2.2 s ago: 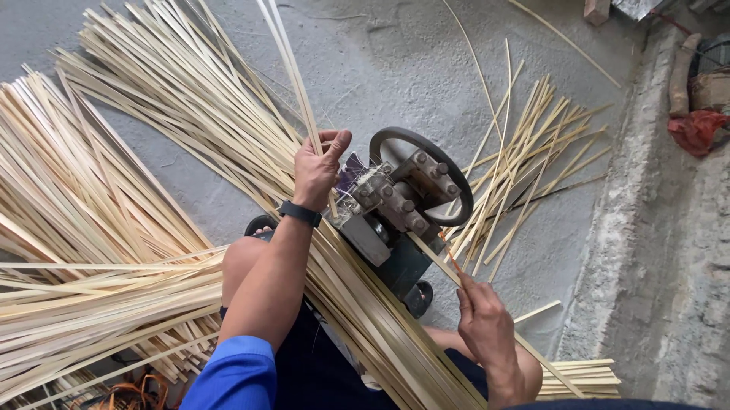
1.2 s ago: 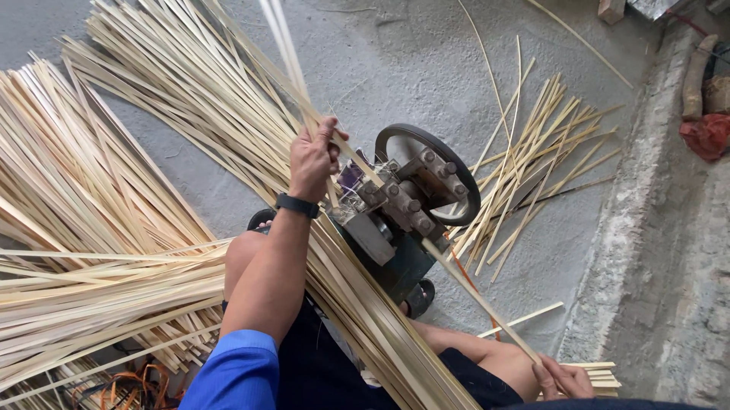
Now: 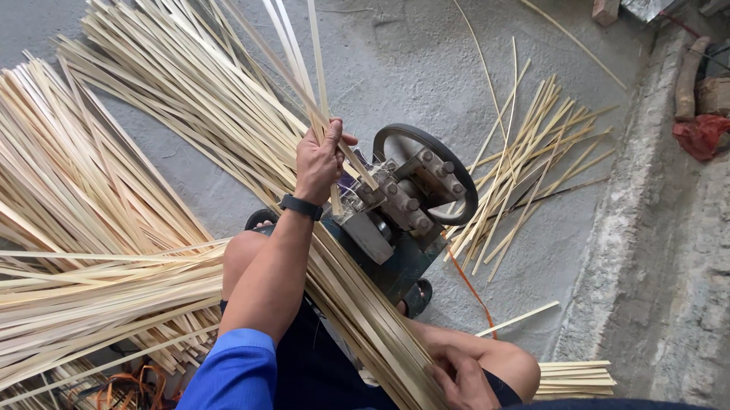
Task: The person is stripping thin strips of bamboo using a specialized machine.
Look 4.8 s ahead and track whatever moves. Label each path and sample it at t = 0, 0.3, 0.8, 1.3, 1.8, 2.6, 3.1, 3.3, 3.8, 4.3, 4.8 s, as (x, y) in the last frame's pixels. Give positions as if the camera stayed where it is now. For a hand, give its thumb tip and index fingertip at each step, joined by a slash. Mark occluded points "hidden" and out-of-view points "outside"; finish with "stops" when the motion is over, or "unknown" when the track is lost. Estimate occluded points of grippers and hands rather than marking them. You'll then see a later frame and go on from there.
bunch of thin bamboo strips: (313, 97) (309, 97) (309, 95) (278, 101) (298, 102) (303, 100) (283, 99) (294, 93) (321, 100) (302, 95) (288, 91)
single bamboo strip: hidden hidden hidden (504, 323) (461, 282) (311, 105) hidden hidden hidden hidden hidden
single bamboo strip: hidden hidden hidden hidden hidden hidden (495, 321) (485, 311) (381, 186) (304, 111) hidden
single bamboo strip: hidden hidden hidden hidden hidden hidden hidden hidden hidden (474, 342) (478, 300)
left hand: (334, 123)/(342, 127) (332, 123)/(340, 125) (330, 122)/(336, 122) (292, 111)/(310, 108) (338, 124)/(337, 134) (330, 119)/(339, 131) (301, 114)/(315, 122) (315, 115)/(322, 127) (341, 124)/(354, 142) (318, 116)/(328, 125) (316, 114)/(317, 130)
right hand: (430, 370)/(434, 355) (435, 362)/(446, 333) (456, 352)/(455, 345) (542, 376)/(549, 361) (487, 342)/(500, 324) (477, 366)/(478, 359) (532, 366)/(543, 356) (510, 350)/(520, 334) (460, 352)/(462, 345) (525, 384)/(529, 370) (508, 351)/(520, 332)

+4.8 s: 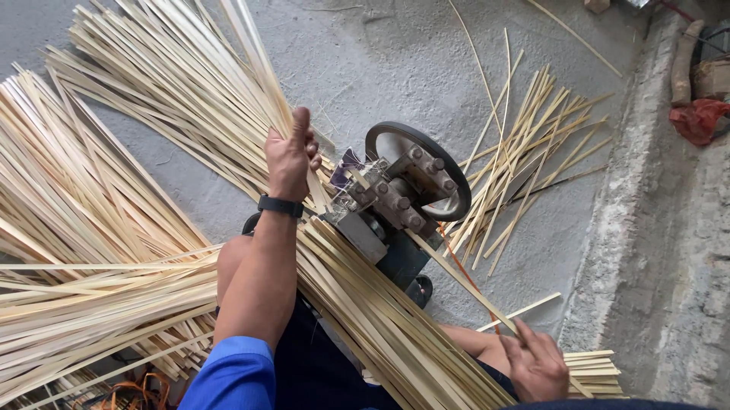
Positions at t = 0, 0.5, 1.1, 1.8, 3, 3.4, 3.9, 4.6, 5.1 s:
bunch of thin bamboo strips: (271, 91) (301, 97) (257, 92) (294, 95) (251, 91) (287, 94) (294, 92) (258, 89) (286, 92)
single bamboo strip: (473, 293) (360, 170) (271, 115) hidden hidden hidden hidden hidden hidden
single bamboo strip: hidden hidden (498, 316) (413, 236) hidden hidden hidden hidden hidden
single bamboo strip: hidden hidden hidden hidden (490, 313) (441, 263) (315, 123) hidden hidden
single bamboo strip: hidden hidden hidden hidden hidden hidden (437, 320) (487, 308) (414, 236)
left hand: (300, 113)/(304, 129) (330, 125)/(330, 131) (279, 105)/(291, 113) (334, 129)/(321, 133) (279, 105)/(287, 117) (330, 121)/(315, 125) (323, 121)/(322, 121) (287, 105)/(290, 117) (320, 121)/(315, 120)
right hand: (505, 342)/(517, 322) (454, 345)/(455, 341) (535, 363)/(539, 354) (453, 334)/(454, 321) (535, 380)/(538, 373) (484, 331)/(491, 315) (475, 354)/(476, 342) (523, 352)/(535, 341) (451, 348)/(456, 333)

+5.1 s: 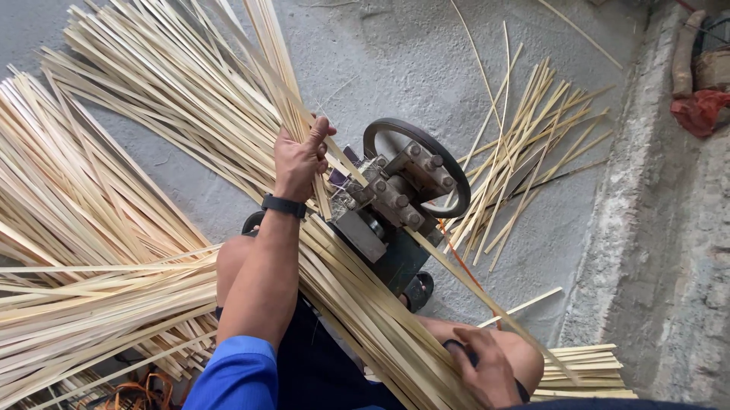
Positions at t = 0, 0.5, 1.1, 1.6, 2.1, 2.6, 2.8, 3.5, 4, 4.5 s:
bunch of thin bamboo strips: (287, 91) (290, 91) (256, 88) (289, 90) (290, 92) (257, 88) (265, 87) (288, 91) (284, 92) (257, 88)
single bamboo strip: (416, 236) (296, 102) hidden hidden hidden hidden hidden hidden hidden hidden
single bamboo strip: hidden (445, 319) (490, 311) (389, 206) (300, 106) hidden hidden hidden hidden hidden
single bamboo strip: hidden hidden hidden hidden (411, 305) (479, 320) (496, 312) (383, 195) (289, 103) hidden
single bamboo strip: hidden hidden hidden hidden hidden hidden hidden hidden (459, 325) (492, 311)
left hand: (322, 119)/(317, 119) (321, 117)/(319, 116) (287, 107)/(289, 116) (323, 123)/(315, 115) (322, 119)/(317, 115) (285, 105)/(293, 120) (295, 110)/(299, 117) (328, 123)/(323, 122) (316, 118)/(315, 115) (294, 111)/(293, 111)
right hand: (453, 348)/(458, 333) (500, 364)/(507, 354) (514, 346)/(527, 334) (457, 353)/(460, 338) (465, 356)/(469, 348) (538, 376)/(539, 359) (548, 370)/(555, 356) (459, 350)/(465, 335) (523, 377)/(524, 361) (538, 364)/(543, 350)

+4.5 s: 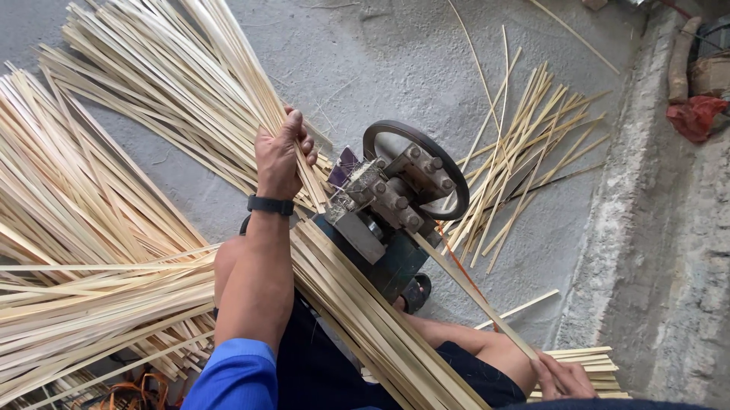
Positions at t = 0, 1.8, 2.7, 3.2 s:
bunch of thin bamboo strips: (257, 89) (276, 88) (289, 90) (259, 85)
single bamboo strip: hidden (493, 319) (288, 100) hidden
single bamboo strip: hidden hidden (441, 321) (488, 317)
left hand: (294, 113)/(292, 112) (319, 127)/(304, 117) (325, 129)/(317, 119) (297, 112)/(292, 112)
right hand: (536, 365)/(541, 351) (524, 366)/(538, 350) (506, 369)/(507, 363) (531, 384)/(535, 378)

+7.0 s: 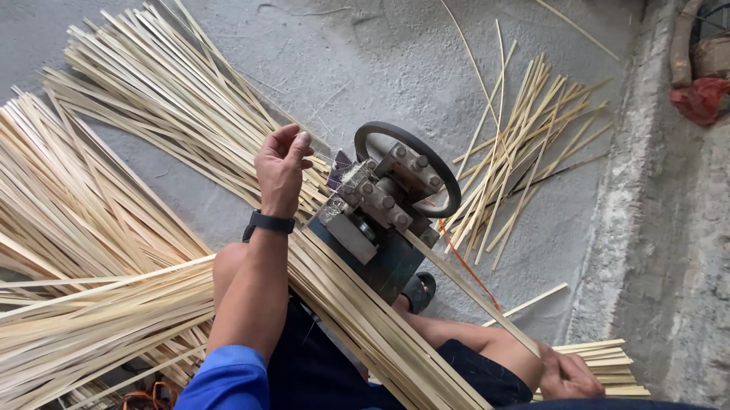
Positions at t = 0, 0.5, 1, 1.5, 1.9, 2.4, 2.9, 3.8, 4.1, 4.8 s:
bunch of thin bamboo strips: hidden hidden hidden hidden hidden hidden (247, 96) (287, 102) (279, 99) (247, 92)
single bamboo strip: (493, 312) (398, 219) (280, 112) (236, 98) (273, 118) (275, 104) hidden hidden hidden hidden
single bamboo strip: hidden hidden (451, 326) (422, 277) (380, 206) (281, 116) hidden hidden hidden hidden
single bamboo strip: hidden hidden hidden hidden hidden (440, 321) (494, 311) (304, 125) (278, 112) hidden
single bamboo strip: hidden hidden hidden hidden hidden hidden hidden hidden (422, 320) (398, 266)
left hand: (303, 135)/(300, 128) (312, 131)/(318, 126) (307, 130)/(318, 122) (251, 120)/(267, 115) (296, 122)/(304, 128) (297, 123)/(311, 124) (259, 119)/(288, 127) (312, 124)/(322, 138) (302, 119)/(313, 123) (266, 113)/(285, 118)
right hand: (538, 373)/(541, 365) (459, 351)/(458, 335) (503, 390)/(500, 384) unknown

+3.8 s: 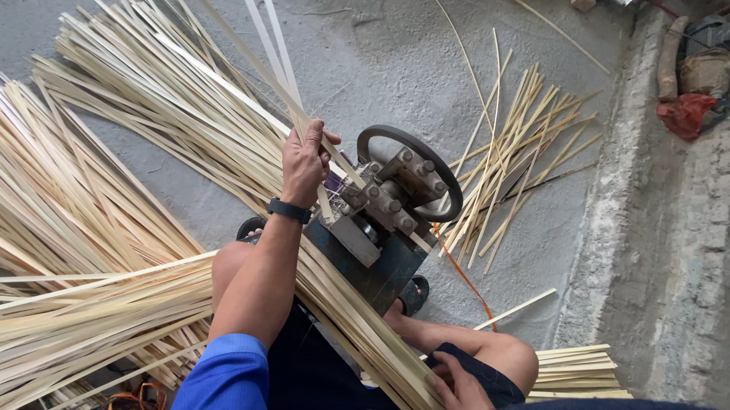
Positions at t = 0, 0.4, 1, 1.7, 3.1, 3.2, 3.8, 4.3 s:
bunch of thin bamboo strips: (291, 97) (283, 93) (252, 85) (281, 91) (257, 87) (263, 84) (282, 88) (273, 86)
single bamboo strip: (308, 121) (282, 107) hidden hidden hidden hidden hidden hidden
single bamboo strip: hidden (417, 319) (396, 265) (364, 181) hidden hidden hidden hidden
single bamboo strip: hidden hidden hidden hidden (493, 310) (488, 307) (359, 177) (277, 97)
left hand: (316, 121)/(325, 135) (307, 115)/(316, 119) (271, 107)/(289, 113) (312, 116)/(318, 128) (298, 109)/(298, 114) (308, 115)/(302, 117) (311, 116)/(316, 129) (299, 109)/(309, 121)
right hand: (438, 375)/(438, 364) (463, 365)/(464, 354) unknown

